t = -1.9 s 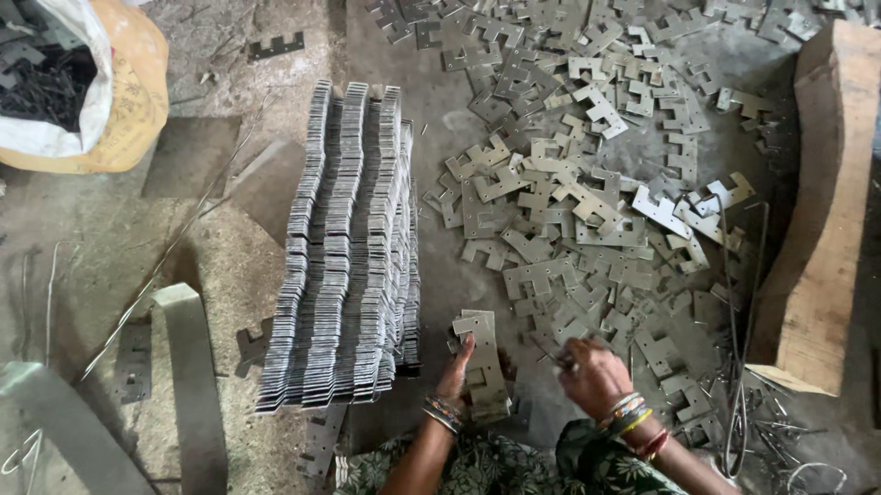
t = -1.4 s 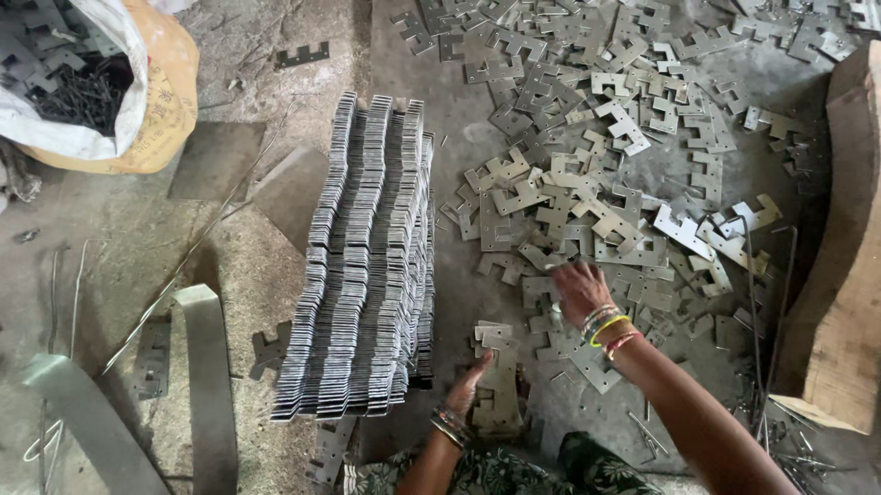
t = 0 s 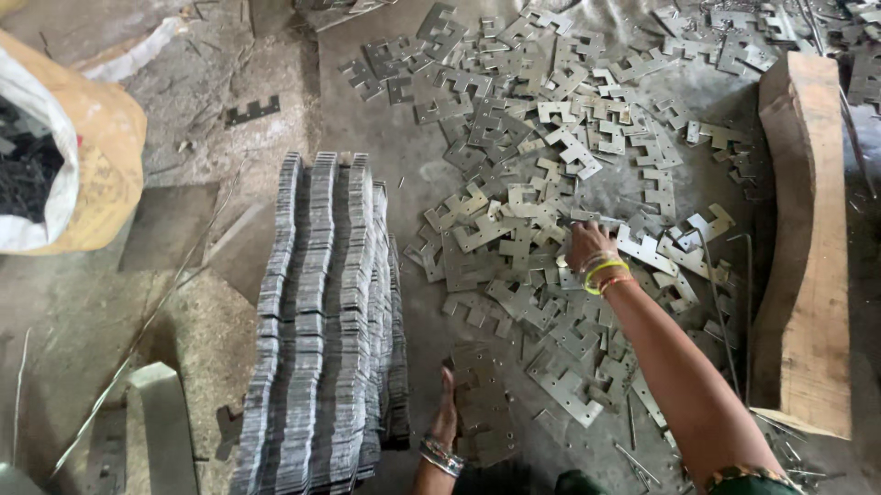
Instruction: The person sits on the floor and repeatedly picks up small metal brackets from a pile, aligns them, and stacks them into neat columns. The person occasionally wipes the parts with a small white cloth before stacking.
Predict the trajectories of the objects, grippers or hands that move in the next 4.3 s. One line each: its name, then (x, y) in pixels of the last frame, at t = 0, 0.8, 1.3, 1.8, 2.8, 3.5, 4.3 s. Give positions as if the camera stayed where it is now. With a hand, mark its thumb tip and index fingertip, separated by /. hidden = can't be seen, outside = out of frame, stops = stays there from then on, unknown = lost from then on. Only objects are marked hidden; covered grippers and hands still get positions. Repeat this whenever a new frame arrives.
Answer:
first bunch of notched metal brackets: (480, 406) (502, 396) (500, 390) (506, 399) (506, 389) (490, 398) (491, 400)
left hand: (441, 367)/(486, 365) (486, 369)/(517, 375) (472, 359)/(499, 364) (499, 370)/(511, 368) (490, 372)/(502, 369) (469, 373)/(494, 371) (469, 378)/(503, 381)
right hand: (567, 252)/(569, 228) (575, 290)/(576, 253) (581, 317)/(592, 298) (603, 317)/(603, 300) (575, 320)/(553, 302) (567, 279)/(547, 262) (557, 273)/(591, 250)

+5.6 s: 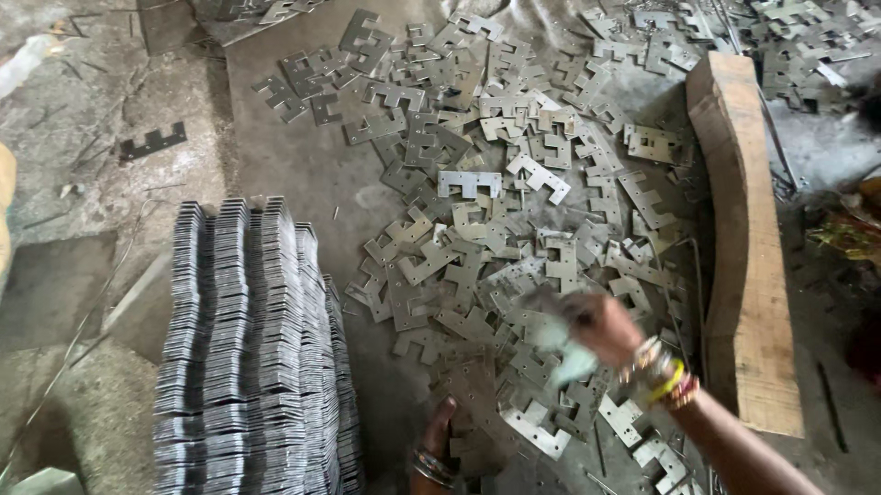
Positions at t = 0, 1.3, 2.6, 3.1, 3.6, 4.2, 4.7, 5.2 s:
first bunch of notched metal brackets: (475, 417) (467, 419) (470, 416) (465, 431) (468, 418) (456, 431) (458, 410) (448, 435)
left hand: (449, 390)/(479, 387) (429, 403)/(456, 394) (420, 396)/(463, 381) (428, 406)/(468, 397) (439, 410)/(466, 400) (418, 428)/(442, 406) (420, 410)/(446, 387) (422, 431)/(450, 404)
right hand: (575, 324)/(558, 303) (514, 302)/(521, 285) (535, 324)/(508, 307) (565, 302)/(542, 285) (555, 323)/(545, 298) (498, 336)/(493, 316) (512, 359)/(503, 321) (526, 323)/(525, 310)

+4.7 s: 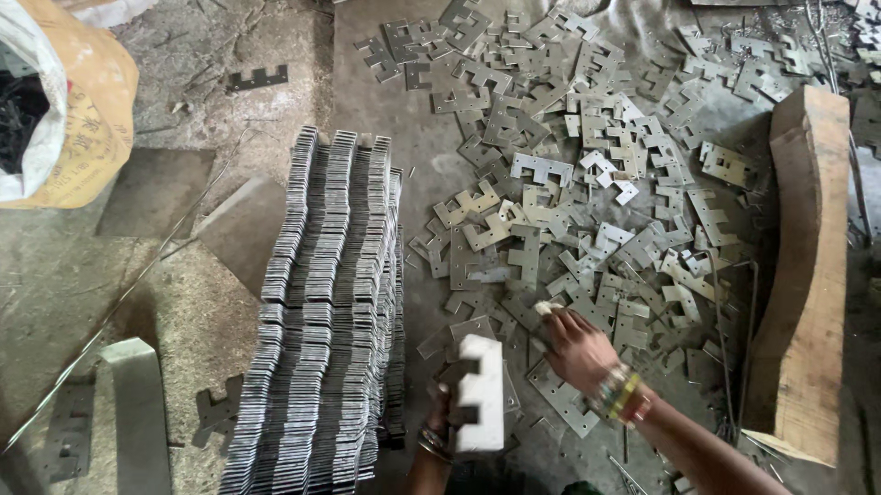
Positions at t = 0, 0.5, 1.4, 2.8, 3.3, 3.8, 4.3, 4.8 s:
first bunch of notched metal brackets: (478, 385) (464, 406) (494, 380) (474, 385) (474, 378) (475, 376) (448, 410) (451, 404)
left hand: (443, 377)/(469, 362) (442, 396)/(469, 380) (494, 405)/(492, 344) (438, 348)/(439, 338) (474, 492)/(488, 429) (469, 454)/(475, 429) (451, 475)/(451, 460) (476, 481)/(465, 440)
right hand: (544, 344)/(543, 307) (560, 317)/(561, 305) (509, 403)/(511, 383) (489, 418)/(502, 349) (500, 411)/(493, 345) (494, 412)/(492, 341) (474, 442)/(469, 375) (562, 384)/(587, 363)

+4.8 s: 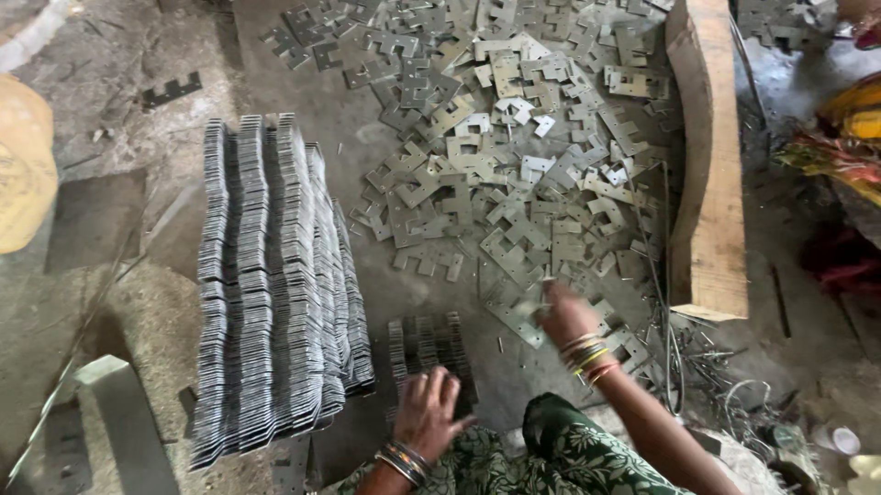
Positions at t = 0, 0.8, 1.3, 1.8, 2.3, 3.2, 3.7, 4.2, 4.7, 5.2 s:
first bunch of notched metal brackets: (429, 357) (409, 356) stops
second bunch of notched metal brackets: hidden (548, 308) (510, 323) (500, 327) (509, 333) (495, 317) (494, 306) (487, 311) (462, 312) (458, 302)
left hand: (467, 422)/(450, 387) (525, 326)/(530, 315) (495, 298)/(507, 308) (513, 310)/(517, 309) (500, 306)/(511, 307) (489, 292)/(494, 291) (473, 282)/(481, 282) (458, 286)/(467, 273) (437, 286)/(465, 292) (422, 284)/(466, 280)
right hand: (530, 318)/(550, 295) (567, 287)/(582, 273) (577, 323)/(582, 286) (580, 317)/(583, 306) (623, 369)/(638, 340) (547, 268)/(573, 251) (555, 280)/(573, 270) (537, 274)/(540, 255) (507, 256)/(504, 240) (538, 243)/(549, 229)

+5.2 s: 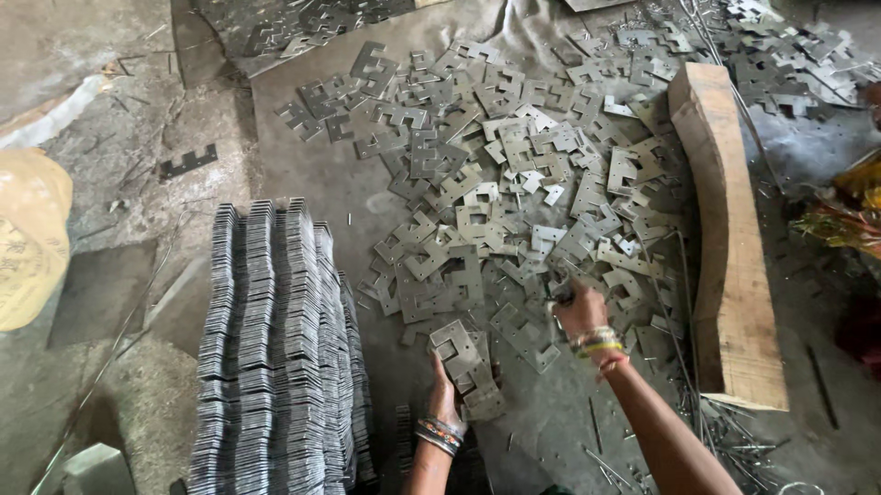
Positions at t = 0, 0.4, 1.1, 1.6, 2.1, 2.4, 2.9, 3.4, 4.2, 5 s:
second bunch of notched metal brackets: (468, 368) (470, 370) (474, 382) (484, 378) (474, 375) (487, 380) (498, 381) (497, 388) (503, 387) (490, 384)
left hand: (430, 350)/(476, 345) (425, 354)/(467, 349) (439, 349)/(484, 358) (466, 357)/(498, 366) (435, 350)/(472, 355) (454, 354)/(499, 366) (472, 349)/(505, 346) (474, 351)/(514, 369) (494, 364)/(511, 359) (479, 360)/(495, 358)
right hand: (550, 305)/(561, 289) (519, 353)/(526, 331) (532, 348)/(523, 323) (546, 286)/(577, 272) (590, 300)/(597, 279) (588, 313)/(601, 292) (585, 331)/(574, 316) (574, 332)/(566, 304) (575, 367)/(576, 353) (578, 280)/(570, 248)

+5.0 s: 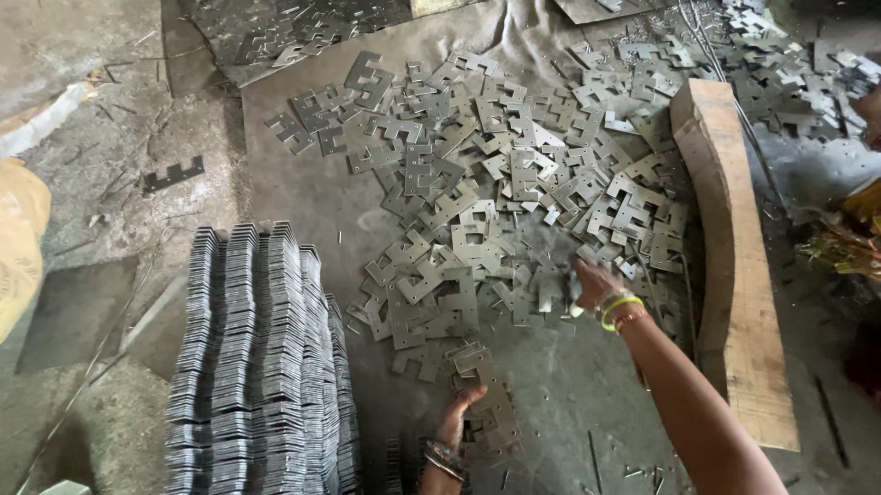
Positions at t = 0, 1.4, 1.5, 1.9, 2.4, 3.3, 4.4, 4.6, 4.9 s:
second bunch of notched metal brackets: (486, 406) (487, 411) (490, 412) (497, 403) (499, 409) stops
left hand: (474, 381)/(491, 377) (467, 373)/(498, 376) (472, 379)/(497, 379) (479, 374)/(500, 370) (491, 391)/(505, 389) (472, 384)/(506, 383) (486, 392)/(511, 389) (466, 372)/(505, 374) (468, 377)/(506, 374)
right hand: (577, 298)/(569, 265) (561, 330)/(577, 307) (569, 329)/(574, 311) (583, 335)/(555, 315) (591, 364)/(591, 342) (545, 341)/(538, 312) (585, 323)/(577, 304) (575, 344)/(549, 322) (557, 330)/(542, 310)

